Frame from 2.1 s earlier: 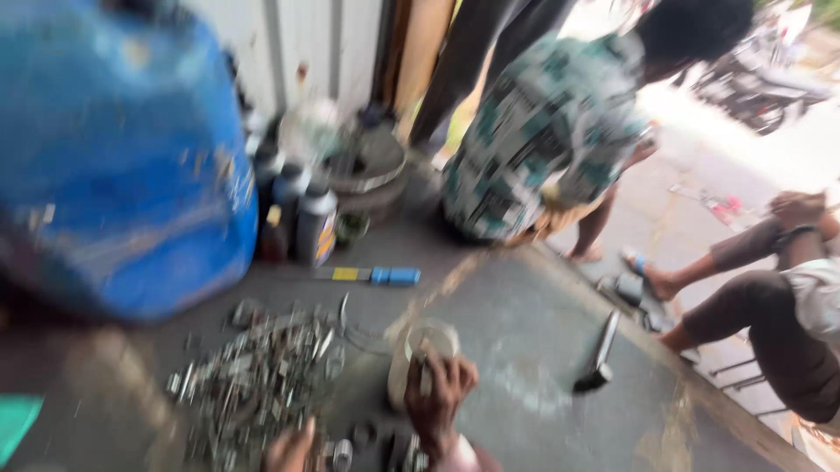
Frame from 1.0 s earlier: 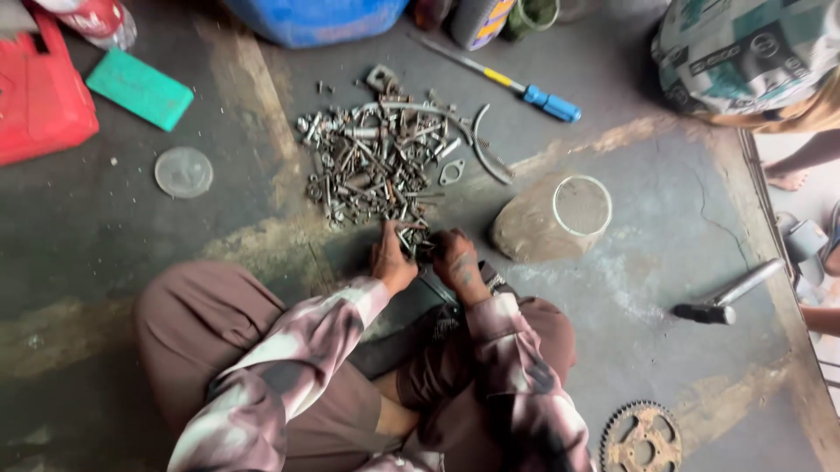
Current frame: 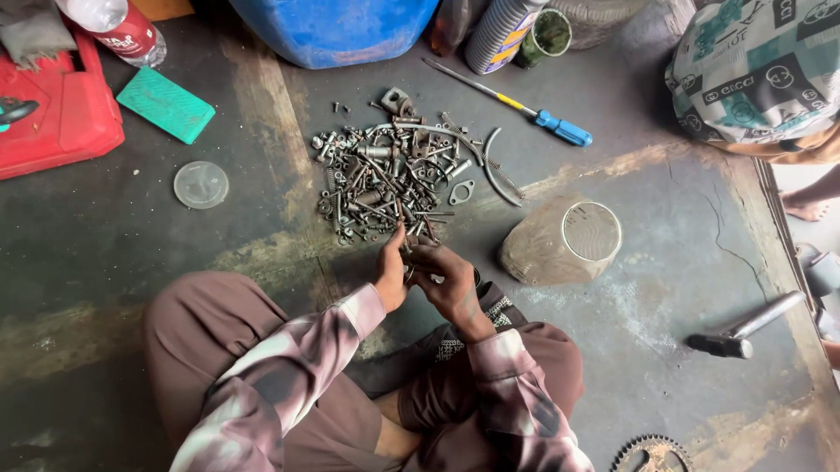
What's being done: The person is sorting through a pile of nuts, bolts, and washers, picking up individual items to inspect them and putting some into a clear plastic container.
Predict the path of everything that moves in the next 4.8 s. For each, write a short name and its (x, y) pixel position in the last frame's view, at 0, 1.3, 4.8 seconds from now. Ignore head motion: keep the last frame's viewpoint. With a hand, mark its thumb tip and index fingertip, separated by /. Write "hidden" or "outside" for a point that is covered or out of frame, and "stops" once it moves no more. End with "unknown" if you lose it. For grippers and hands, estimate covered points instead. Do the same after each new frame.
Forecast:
long copper-coloured bolt: (400, 218) (437, 218) hidden
handful of bolts and nuts: (411, 257) (428, 258) hidden
left hand: (398, 222)/(423, 240) (418, 232)/(434, 250) unknown
right hand: (412, 274)/(415, 246) (534, 260)/(542, 257) unknown

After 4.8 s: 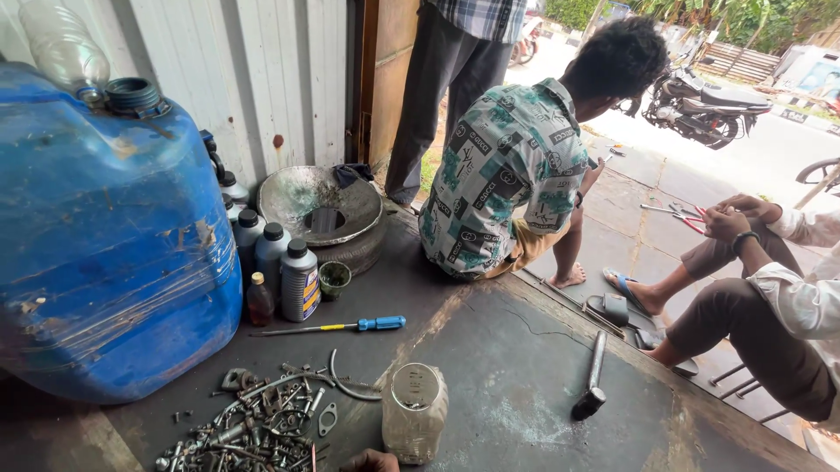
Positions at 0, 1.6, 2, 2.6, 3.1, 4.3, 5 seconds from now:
long copper-coloured bolt: hidden hidden hidden (315, 462) (307, 462) (311, 451) (325, 448)
thick steel bolt: hidden hidden hidden hidden hidden (339, 471) outside

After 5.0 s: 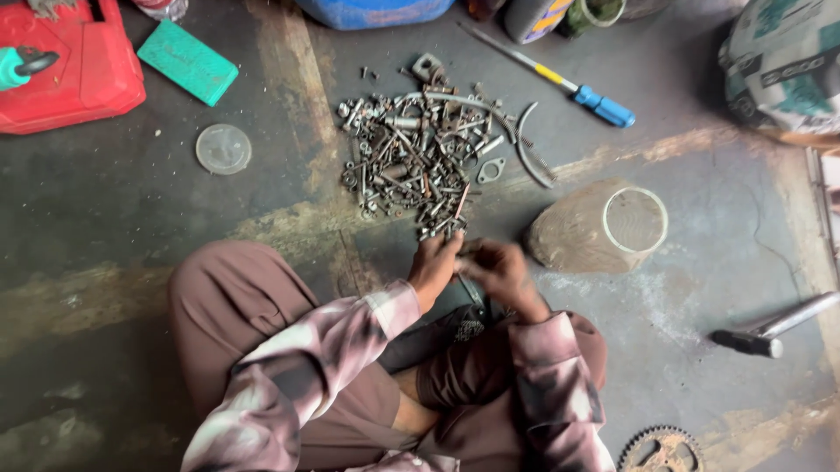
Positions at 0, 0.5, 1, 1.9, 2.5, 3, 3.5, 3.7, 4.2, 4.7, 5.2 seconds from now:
black rubber ring: hidden (469, 257) (626, 234) hidden hidden hidden hidden hidden hidden hidden hidden
long copper-coloured bolt: (462, 201) (495, 221) stops
handful of bolts and nuts: (444, 228) (443, 226) (443, 226) (442, 219) (472, 240) (472, 240) (472, 240) (472, 240) (472, 240) hidden hidden
thick steel bolt: (439, 228) (419, 226) (415, 220) (409, 214) (439, 216) (453, 230) (445, 234) (447, 232) (434, 219) (461, 226) (470, 224)
small grey metal piece: hidden hidden hidden hidden hidden hidden (569, 264) (620, 227) hidden hidden hidden
small steel nut: hidden hidden hidden hidden hidden hidden hidden hidden (447, 251) (488, 214) (489, 221)
left hand: (459, 233)/(462, 251) (414, 204)/(424, 215) (409, 199)/(420, 209) (403, 193)/(416, 202) (423, 194)/(452, 200) (444, 211)/(464, 215) (428, 196)/(462, 209) (429, 194)/(467, 208) (405, 187)/(444, 192) (454, 217)/(465, 210) (471, 225)/(470, 209)
right hand: (460, 258)/(461, 251) (461, 268)/(477, 242) (603, 228)/(650, 229) (449, 239)/(448, 213) (475, 234)/(483, 218) (461, 245)/(464, 224) (557, 233)/(569, 227) (614, 236)/(631, 237) (440, 260)/(457, 236) (486, 224)/(488, 204) (487, 222)/(485, 208)

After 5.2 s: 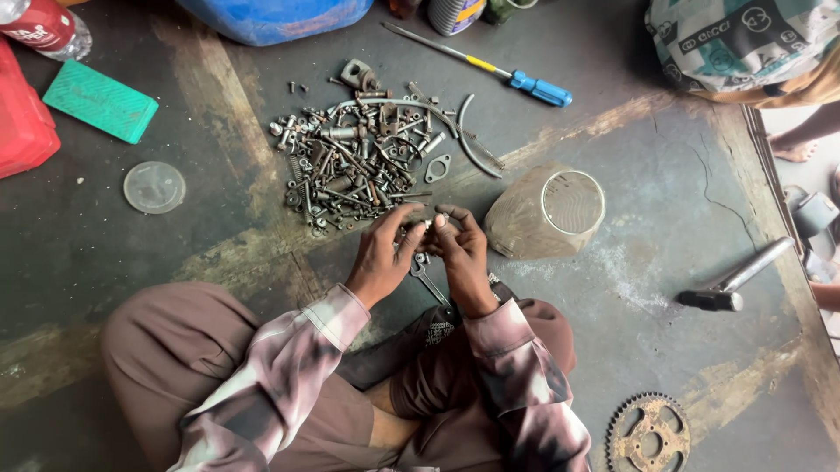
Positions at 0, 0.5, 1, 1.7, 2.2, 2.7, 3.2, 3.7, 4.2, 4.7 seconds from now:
thick steel bolt: (423, 227) (419, 239) (413, 240) (404, 236) (416, 238) (433, 236) (429, 236) stops
small steel nut: (441, 220) (427, 238) hidden hidden (419, 235) (436, 235) (432, 235) (429, 227) stops
left hand: (422, 228)/(421, 211) (410, 232)/(408, 231) (400, 224)/(401, 244) (396, 216)/(390, 244) (405, 227)/(411, 251) (424, 250)/(431, 244) (427, 251)/(431, 247) (425, 240)/(428, 236) (425, 241)/(431, 232) (415, 240)/(422, 235)
right hand: (439, 222)/(436, 208) (434, 232)/(424, 238) (420, 248)/(421, 233) (413, 245)/(415, 230) (416, 244)/(417, 232) (422, 240)/(443, 236) (421, 241)/(421, 226) (429, 237)/(419, 219) (425, 238)/(422, 215) (416, 234)/(424, 216)

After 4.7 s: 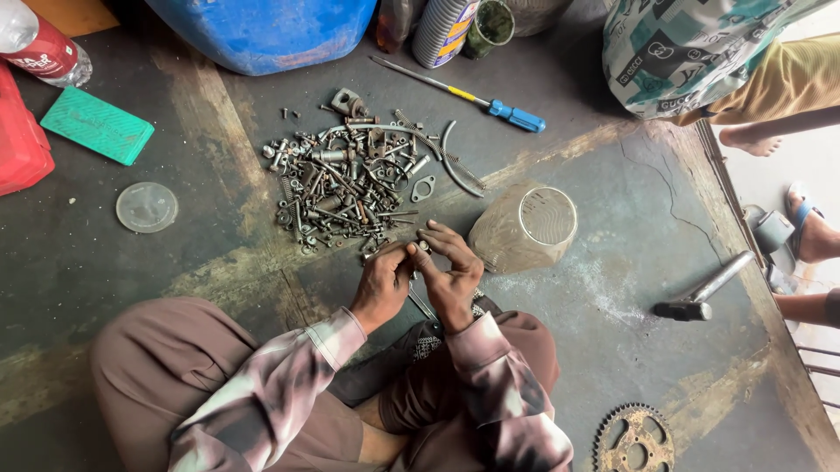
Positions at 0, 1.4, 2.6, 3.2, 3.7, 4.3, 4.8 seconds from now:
small dark round fitting: hidden hidden hidden hidden hidden (282, 201) (384, 235)
left hand: (410, 257)/(416, 252) (424, 263)/(423, 261) (407, 265)/(414, 234) (399, 237)/(395, 211) (282, 224)/(277, 186) (294, 209)/(287, 192) (392, 252)/(393, 226)
right hand: (410, 250)/(417, 234) (425, 259)/(416, 245) (416, 265)/(428, 230) (481, 233)/(497, 228) (521, 222)/(529, 226) (473, 281)/(483, 280) (434, 270)/(426, 261)

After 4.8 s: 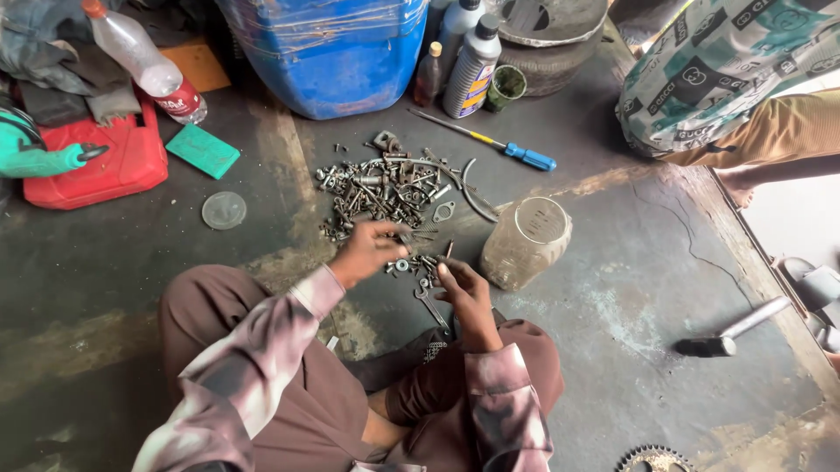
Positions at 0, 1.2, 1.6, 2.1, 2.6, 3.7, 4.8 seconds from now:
small dark round fitting: (402, 237) (427, 283) (429, 276) (433, 282) (436, 282) (432, 279) (434, 276)
left hand: (407, 251)/(411, 231) (426, 281)/(425, 276) (427, 278)/(427, 268) (424, 279)/(433, 268) (428, 281)/(433, 273) (424, 272)/(425, 269) (426, 277)/(430, 266)
right hand: (441, 268)/(437, 263) (430, 287)/(430, 273) (435, 288)/(439, 278) (439, 289)/(442, 271) (440, 293)/(442, 285) (430, 292)/(436, 275) (435, 286)/(433, 268)

